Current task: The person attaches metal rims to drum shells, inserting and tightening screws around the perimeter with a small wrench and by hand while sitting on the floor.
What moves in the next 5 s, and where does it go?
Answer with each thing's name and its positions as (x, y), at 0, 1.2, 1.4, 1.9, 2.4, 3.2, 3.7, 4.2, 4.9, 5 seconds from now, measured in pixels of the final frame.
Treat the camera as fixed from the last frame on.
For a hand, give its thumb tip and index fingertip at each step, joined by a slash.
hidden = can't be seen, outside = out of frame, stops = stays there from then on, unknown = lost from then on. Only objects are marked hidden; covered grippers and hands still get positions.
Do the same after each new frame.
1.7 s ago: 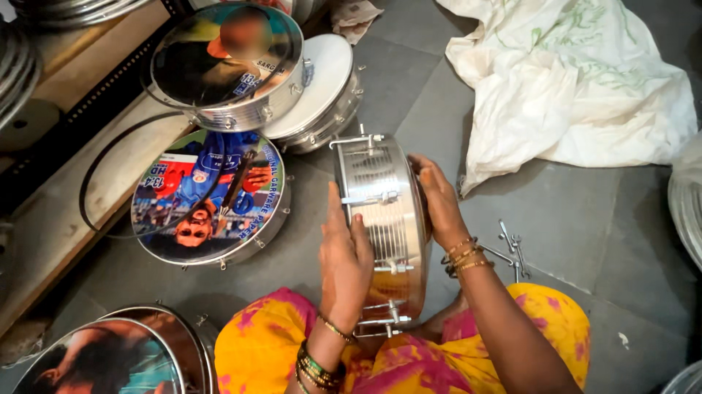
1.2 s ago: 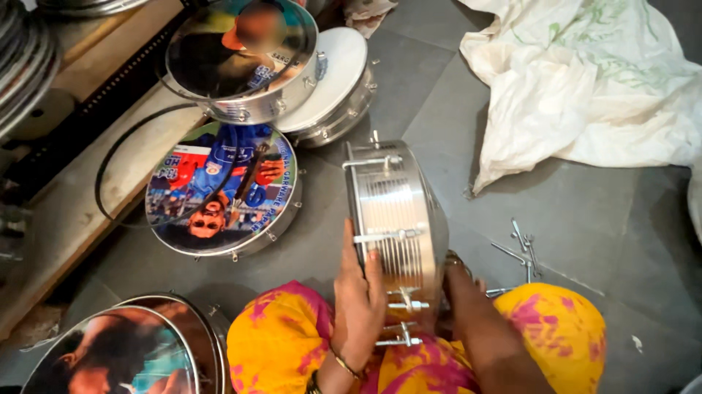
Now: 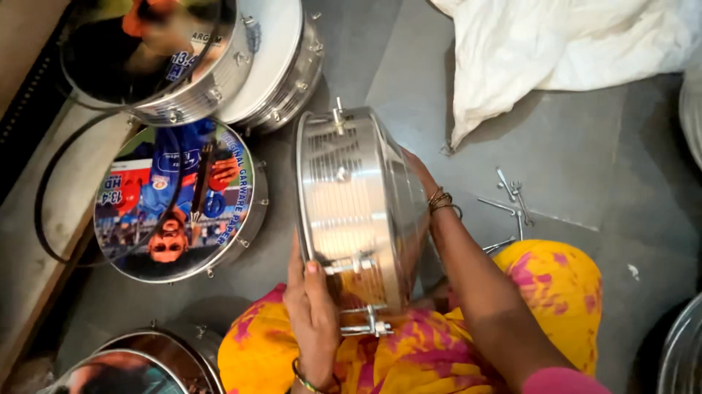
left hand: (310, 262)/(300, 230) (318, 229)/(271, 200) (317, 227)/(265, 198) (317, 226)/(268, 197) (323, 230)/(275, 201) (326, 224)/(278, 195) (322, 219)/(283, 184) (318, 180)/(282, 146) (313, 187)/(290, 154) (310, 194)/(287, 160)
right hand: (397, 147)/(387, 149) (346, 222)/(347, 210) (351, 218)/(346, 203) (346, 221)/(348, 207) (358, 217)/(356, 211) (379, 299)/(381, 289) (385, 305)/(385, 294) (516, 209)/(516, 185) (509, 213)/(513, 210) (507, 210)/(511, 208)

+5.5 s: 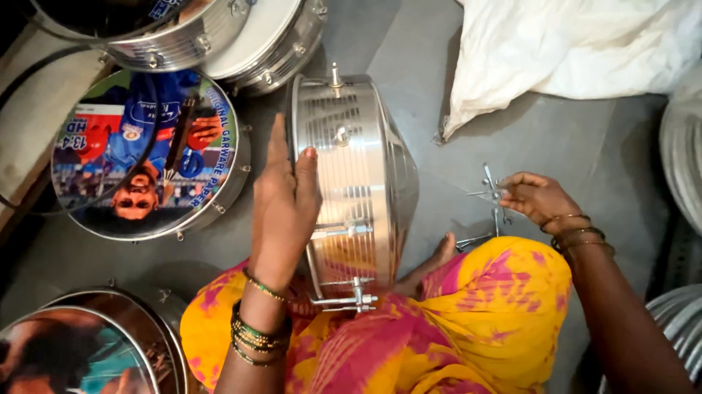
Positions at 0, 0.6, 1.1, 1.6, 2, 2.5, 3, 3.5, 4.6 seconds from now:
metal hook bolt: (486, 195) (493, 178) (490, 177) (439, 112) (265, 129) (256, 129) (247, 123) (262, 148) (308, 162)
left hand: (309, 152)/(275, 115) (305, 163)/(272, 125) (303, 165)/(267, 127) (312, 176)/(280, 141) (302, 178)/(266, 147) (302, 179)/(264, 149) (309, 177)/(272, 147) (306, 179)/(271, 145) (299, 181)/(262, 149)
right hand: (512, 187)/(506, 185) (500, 186)/(499, 180) (487, 188)/(483, 183) (429, 123)/(421, 100) (262, 130)/(248, 120) (261, 139)/(255, 122) (250, 135)/(242, 111) (273, 153)/(269, 140) (307, 159)/(309, 129)

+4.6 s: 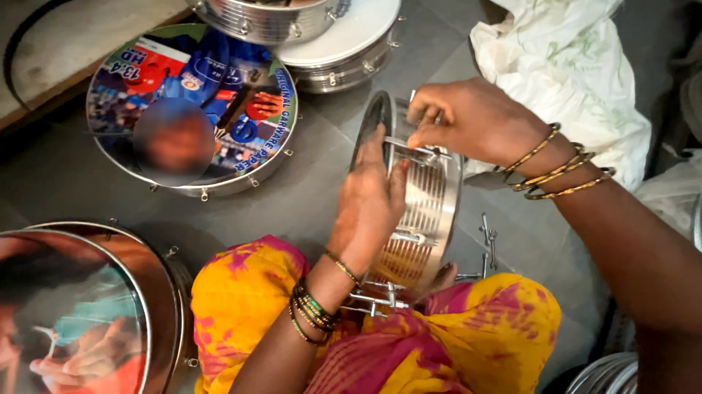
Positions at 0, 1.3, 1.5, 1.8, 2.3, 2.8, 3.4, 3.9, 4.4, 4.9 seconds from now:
metal hook bolt: (408, 147) (399, 140) (392, 139) (409, 145) (445, 156) (447, 170) (441, 172) (447, 175) stops
left hand: (402, 160)/(379, 121) (403, 150)/(377, 115) (391, 153)/(367, 119) (402, 158)/(380, 121) (433, 159)/(408, 134) (431, 177)/(406, 159) (421, 185)/(402, 145) (423, 185)/(417, 148) stops
right hand: (412, 144)/(418, 119) (493, 235)/(499, 231) (499, 230)/(502, 228) (484, 230)/(485, 227) (513, 189)/(513, 184) (488, 186)/(491, 172) (475, 185)/(480, 171) (476, 187)/(483, 175) (484, 176)/(474, 176) (518, 183)/(477, 165)

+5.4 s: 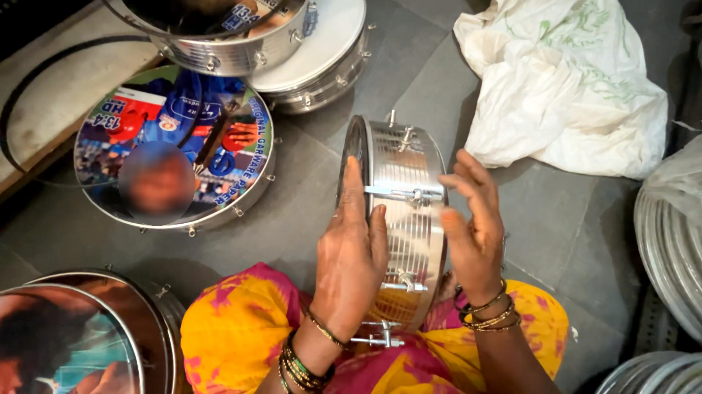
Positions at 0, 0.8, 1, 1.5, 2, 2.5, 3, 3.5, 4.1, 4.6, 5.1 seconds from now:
small metal nut: (438, 196) (436, 197) (433, 196) (432, 197) (432, 198) (431, 198) (427, 197) stops
left hand: (380, 209)/(343, 155) (383, 210)/(353, 161) (382, 211)/(353, 162) (383, 209)/(356, 163) (383, 212)/(358, 163) (382, 212)/(357, 162) (386, 212)/(360, 164) (384, 211)/(360, 164) (386, 211)/(359, 168) (386, 210)/(359, 169) (385, 213)/(349, 169)
right hand: (449, 210)/(437, 185) (478, 212)/(440, 187) (483, 217)/(441, 184) (477, 219)/(441, 183) (489, 225)/(443, 186) (435, 208)/(436, 190) (437, 198)/(433, 191) (427, 199)/(430, 192) stops

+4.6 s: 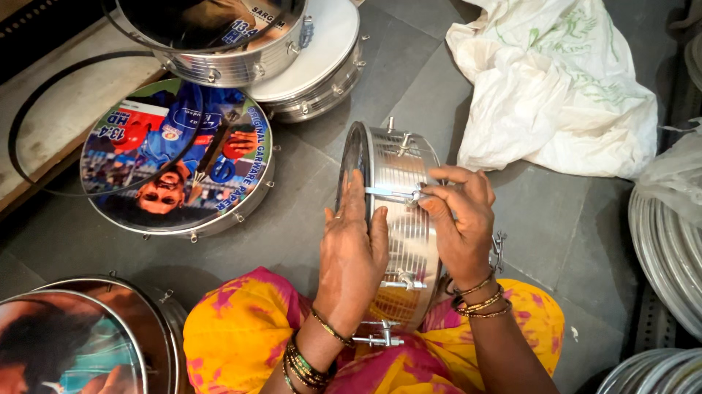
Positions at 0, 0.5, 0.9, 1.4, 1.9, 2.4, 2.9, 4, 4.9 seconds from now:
metal hook bolt: (395, 195) (392, 195) (395, 195) (394, 195) (379, 182) (395, 221) (381, 216) (375, 298) (392, 291)
small metal nut: (418, 196) (416, 196) (418, 196) (420, 196) (403, 184) (418, 224) (405, 218) (389, 301) (405, 294)
left hand: (381, 211)/(353, 173) (380, 214)/(344, 173) (383, 213)/(351, 173) (378, 211)/(348, 171) (366, 200)/(351, 177) (373, 235)/(361, 202) (353, 219)/(335, 194) (346, 227)/(332, 204) (367, 222)/(356, 192)
right hand: (423, 199)/(424, 191) (421, 202)/(424, 191) (420, 207)/(426, 193) (453, 186)/(437, 171) (405, 209)/(389, 209) (409, 192)/(389, 192) (410, 185)/(392, 184) (482, 240)/(490, 239) (499, 222)/(496, 197)

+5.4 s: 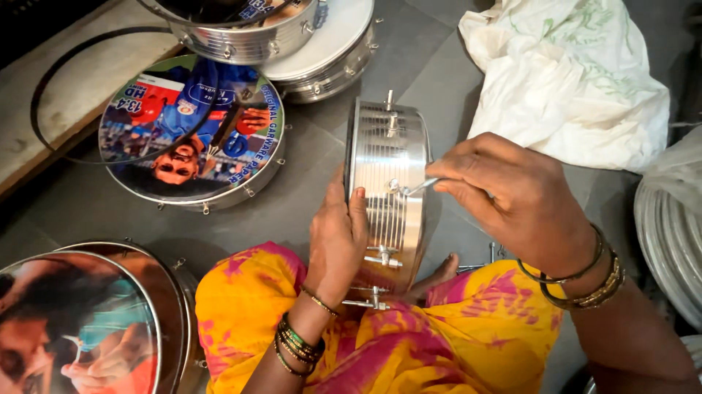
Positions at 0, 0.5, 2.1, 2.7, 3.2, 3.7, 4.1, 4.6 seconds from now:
metal hook bolt: (381, 260) (384, 261) hidden hidden hidden hidden (414, 273) (414, 268)
metal hook bolt: (421, 186) (412, 193) hidden hidden hidden hidden (447, 176) (422, 194)
small metal nut: (393, 263) (396, 263) hidden hidden hidden hidden hidden (424, 271)
left hand: (358, 192)/(346, 162) (362, 191)/(349, 161) (372, 197)/(340, 155) (388, 213)/(358, 179) (395, 187)/(369, 168) (394, 203)/(371, 178) (397, 200)/(372, 163) (392, 200)/(370, 161)
right hand: (441, 188)/(434, 169) (431, 191)/(414, 174) (440, 163)/(428, 146) (415, 146)/(403, 133) unknown

